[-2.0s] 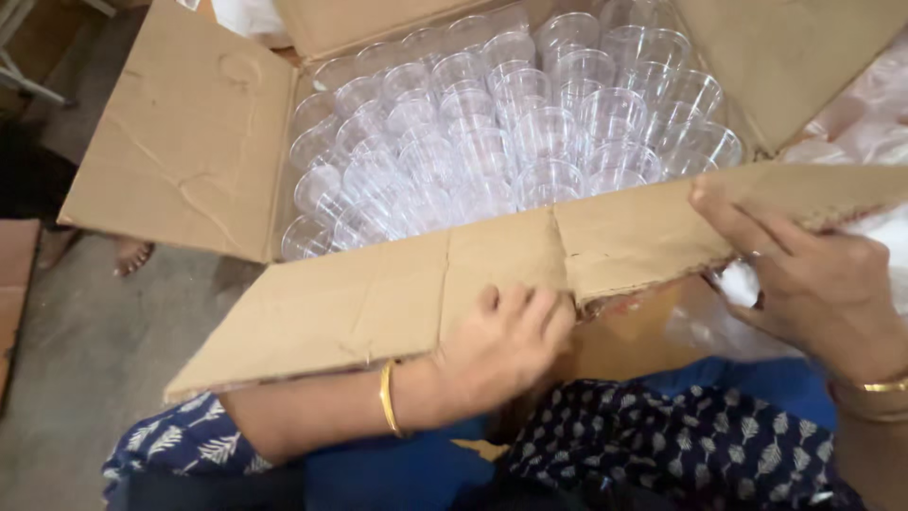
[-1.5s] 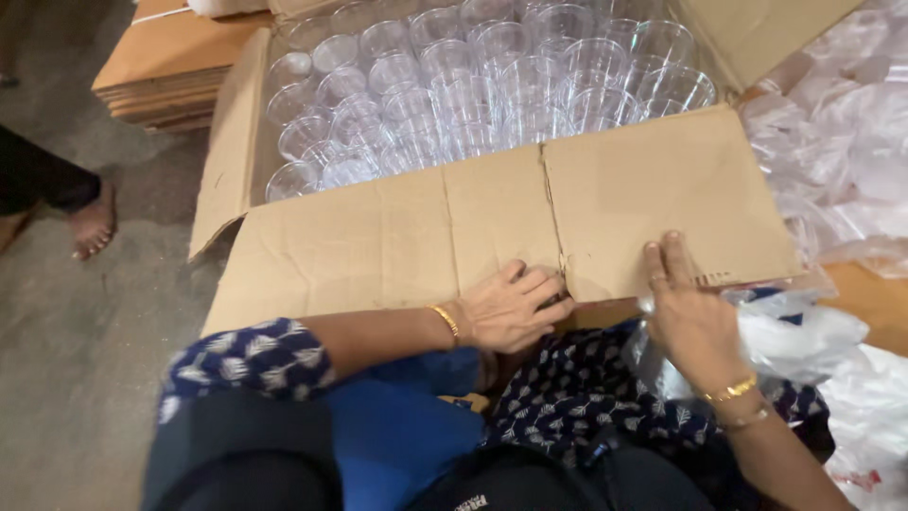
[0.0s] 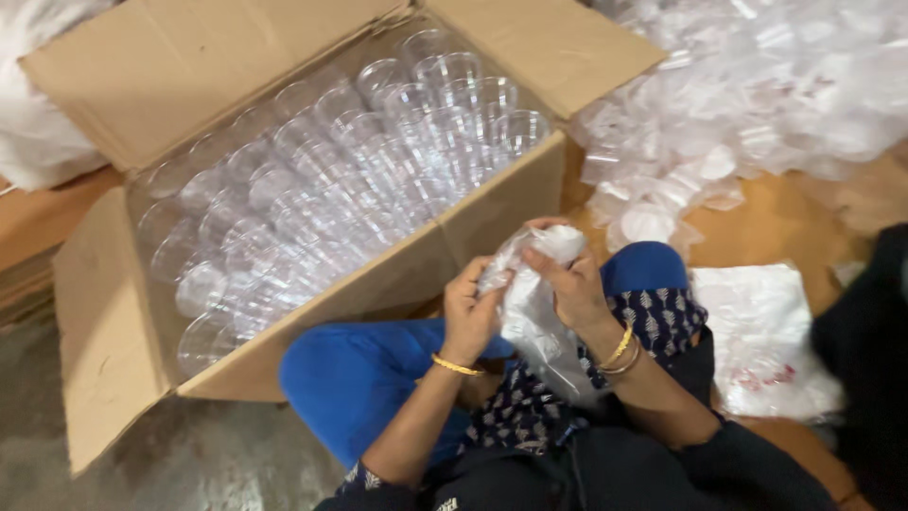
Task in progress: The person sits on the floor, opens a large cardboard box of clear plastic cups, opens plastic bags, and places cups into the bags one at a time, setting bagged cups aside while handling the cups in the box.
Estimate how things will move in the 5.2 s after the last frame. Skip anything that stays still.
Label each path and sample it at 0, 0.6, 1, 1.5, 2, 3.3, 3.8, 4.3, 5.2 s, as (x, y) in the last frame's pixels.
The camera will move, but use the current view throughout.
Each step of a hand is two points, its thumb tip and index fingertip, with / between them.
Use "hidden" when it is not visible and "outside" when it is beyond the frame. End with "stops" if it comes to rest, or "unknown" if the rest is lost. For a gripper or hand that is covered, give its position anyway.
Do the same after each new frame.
bunch of plastic bags: (539, 298) (501, 307) (576, 308) (570, 301) (558, 288) (561, 306) (545, 283) (497, 261) (552, 248)
clear plastic cup: hidden (316, 265) (327, 266) (312, 245) (412, 162) (422, 192) hidden hidden hidden
left hand: (512, 274)/(514, 263) (436, 274)/(440, 269) (355, 266)/(310, 249) (340, 262)/(297, 219) (474, 185)/(436, 144) (354, 245)/(322, 231) (395, 171)/(363, 157) (465, 248)/(447, 224) (400, 261)/(389, 236)
right hand: (534, 252)/(540, 236) (498, 259)/(508, 239) (555, 260)/(559, 248) (560, 265)/(554, 251) (549, 281)/(540, 254) (548, 272)/(556, 257) (540, 240)/(543, 230) (503, 230)/(508, 224) (521, 218)/(535, 214)

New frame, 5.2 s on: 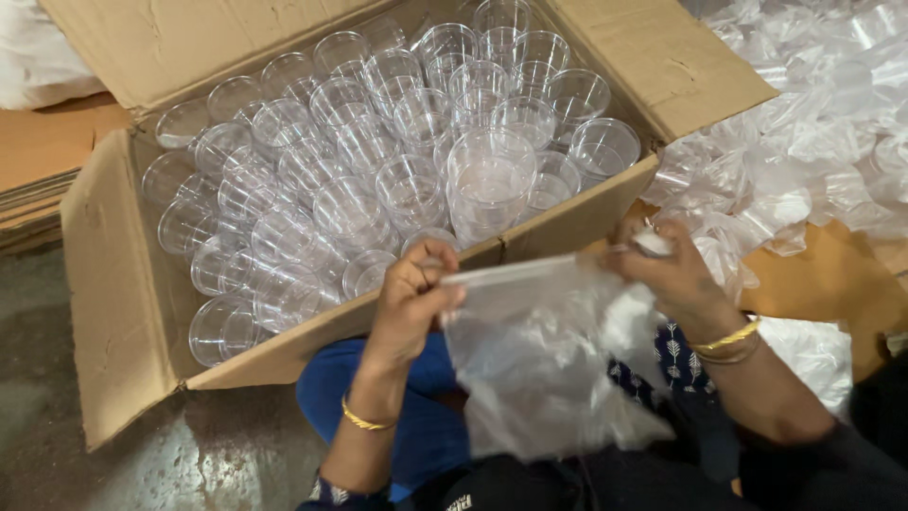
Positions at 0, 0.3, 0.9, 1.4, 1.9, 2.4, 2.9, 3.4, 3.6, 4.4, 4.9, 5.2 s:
bunch of plastic bags: (634, 298) (588, 241) (624, 213) outside (599, 334) (585, 326) (578, 335) (644, 328) (633, 249) (633, 247) (702, 293) (782, 256)
clear plastic bag: (539, 358) (508, 220) (544, 383) (848, 214) hidden hidden hidden hidden hidden hidden hidden hidden
clear plastic bag: hidden hidden hidden hidden hidden hidden hidden (536, 370) (512, 277) (532, 354) (608, 406) (662, 274)
clear plastic cup: (491, 170) (494, 162) (533, 370) (844, 217) hidden hidden hidden hidden hidden hidden hidden hidden
clear plastic cup: hidden hidden (485, 194) (485, 194) (485, 194) (485, 194) (485, 194) (485, 194) (485, 194) (523, 288) (603, 424) (654, 278)
left hand: (461, 283)/(453, 253) (454, 183)/(434, 159) (509, 332)/(552, 293) (522, 311)/(521, 278) (570, 302)/(559, 258) (533, 287)/(539, 274) (523, 302)/(533, 302) (457, 298)/(452, 276) (450, 230)/(435, 210) (478, 276)/(504, 231) (556, 369)/(592, 344) (554, 325)/(556, 292)
right hand: (603, 255)/(621, 255) (545, 150)/(545, 149) (565, 241)/(562, 243) (851, 122)/outside (580, 274)/(595, 265) (571, 273)/(594, 271) (595, 258)/(571, 263) (616, 280)/(636, 278) (556, 201)/(562, 201) (582, 249)/(575, 236) (615, 245)/(615, 248) (731, 218)/(742, 226)

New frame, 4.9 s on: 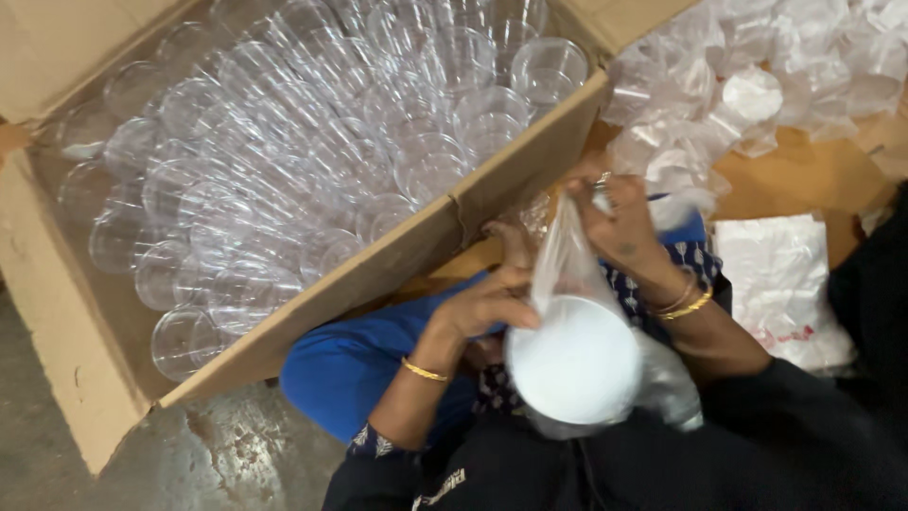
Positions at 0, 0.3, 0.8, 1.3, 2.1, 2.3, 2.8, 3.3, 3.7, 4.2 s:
bunch of plastic bags: (660, 213) (746, 155) (580, 229) (536, 234) (571, 251) (573, 252) (572, 253) (566, 264) (582, 259) (567, 262)
clear plastic bag: (582, 341) (629, 196) hidden hidden hidden hidden hidden hidden hidden hidden
clear plastic cup: (573, 362) (619, 202) hidden hidden hidden hidden hidden hidden hidden hidden
clear plastic cup: hidden hidden hidden hidden hidden (272, 284) (258, 278) (414, 149) (458, 136) (448, 127)
left hand: (527, 314)/(562, 282) (520, 271)/(519, 237) (554, 277)/(522, 217) (515, 255)/(492, 229) (345, 227)/(324, 221) (295, 270)/(216, 259) (296, 275)/(206, 263) (457, 174)/(376, 124) (490, 155)/(461, 107) (485, 158)/(457, 109)
right hand: (567, 178)/(567, 181) (691, 125)/(704, 131) (578, 178)/(579, 158) (533, 218)/(545, 199) (576, 197)/(583, 193) (585, 191)/(587, 194) (580, 205)/(583, 196) (562, 224)/(564, 207) (580, 209)/(580, 198) (561, 213)/(563, 206)

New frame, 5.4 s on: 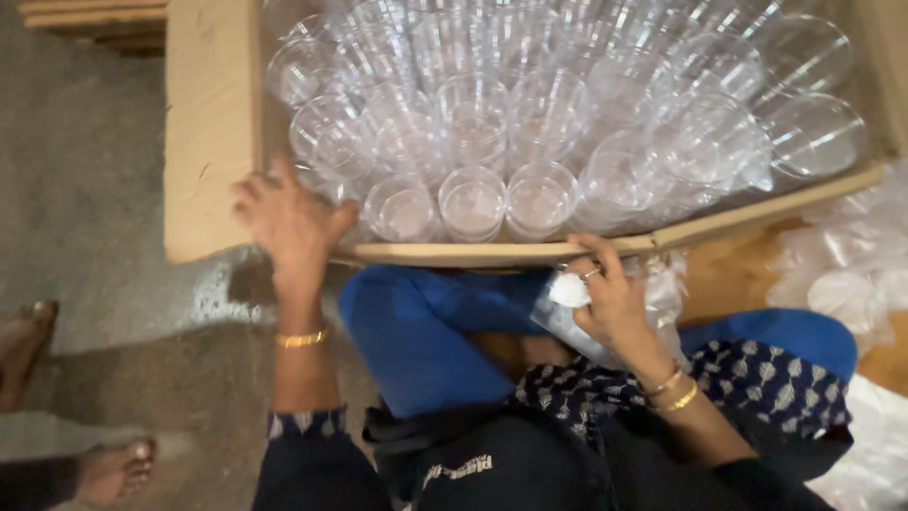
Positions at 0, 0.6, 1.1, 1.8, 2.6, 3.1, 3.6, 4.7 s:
large cardboard box: (553, 114) (542, 117) (541, 111) (558, 108) (560, 96) (572, 96) (569, 101) (559, 107)
bunch of plastic bags: (603, 305) (593, 307) (591, 304) (584, 311) (582, 303) (578, 300) (577, 302) (584, 309)
clear plastic cup: (319, 192) (585, 167) (648, 158) hidden hidden hidden hidden hidden
clear plastic cup: hidden hidden hidden (535, 195) (616, 21) (633, 60) hidden hidden
clear plastic cup: hidden hidden hidden hidden (545, 138) (549, 119) (566, 59) hidden
left hand: (348, 208)/(276, 157) (587, 218)/(600, 119) (655, 209)/(665, 122) (541, 242)/(544, 160) (619, 72)/outside (545, 141)/(549, 63) (553, 107)/(541, 25) (515, 239)/(549, 194)
right hand: (582, 294)/(569, 274) (563, 298)/(557, 277) (565, 300)/(555, 275) (562, 298)/(559, 284) (560, 291)/(556, 276) (555, 291)/(554, 275) (553, 291)/(552, 275) (556, 298)/(556, 284)

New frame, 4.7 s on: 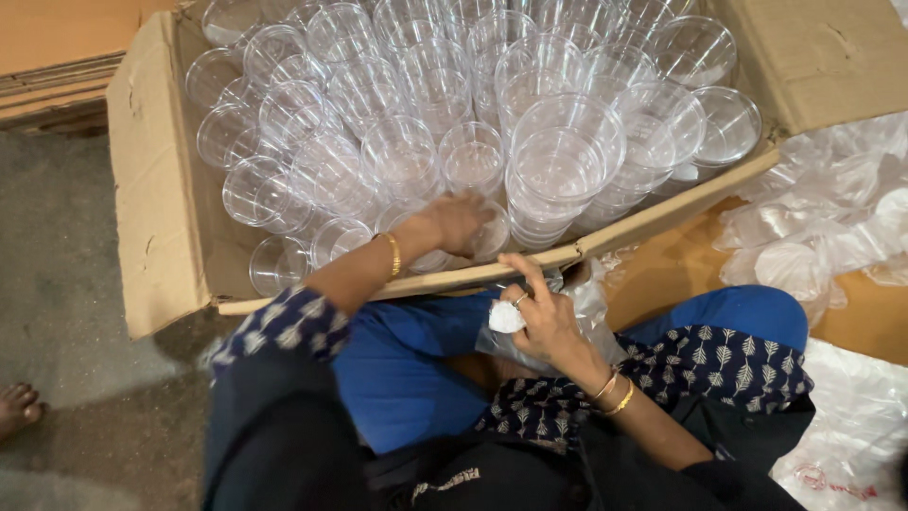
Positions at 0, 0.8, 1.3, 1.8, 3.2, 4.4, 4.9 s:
left hand: (472, 258)/(498, 209) (489, 222)/(473, 162) (377, 285)/(393, 226) (467, 205)/(440, 167) (420, 269)/(439, 216) (381, 278)/(395, 231) (364, 290)/(391, 237)

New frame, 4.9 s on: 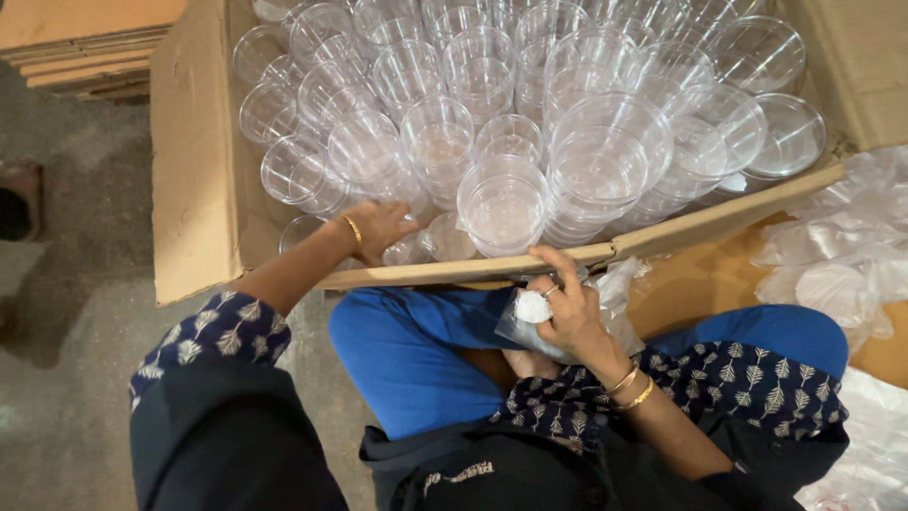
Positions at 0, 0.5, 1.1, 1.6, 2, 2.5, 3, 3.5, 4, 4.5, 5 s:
large cardboard box: (518, 121) (518, 125) (494, 155) stops
bunch of plastic bags: (556, 312) (556, 312) (586, 332) (612, 335) (617, 346) (638, 284) (598, 252) (649, 287) outside (722, 280) (606, 350)
clear plastic bag: hidden hidden hidden hidden (604, 408) (526, 340) (522, 278) (549, 397) (842, 272) hidden hidden
clear plastic cup: (406, 238) (398, 195) (505, 181) (503, 178) (503, 178) (503, 178) (510, 176) (539, 424) (843, 280) hidden hidden
left hand: (387, 275)/(418, 225) (376, 235)/(392, 149) (533, 227)/(513, 145) (616, 385)/(617, 339) (528, 297)/(524, 311) (462, 243)/(448, 219) (479, 201)/(447, 173) (511, 367)/(559, 325) (550, 359)/(565, 309) (585, 332)/(589, 284) (585, 335)/(593, 308)
right hand: (536, 301)/(532, 291) (537, 298)/(532, 287) (596, 292)/(609, 290) (629, 290)/(629, 292) (653, 288)/(636, 293) (611, 251)/(626, 269) (568, 202)/(561, 186) (599, 273)/(598, 273) outside (753, 292)/(770, 265) (600, 306)/(611, 294)

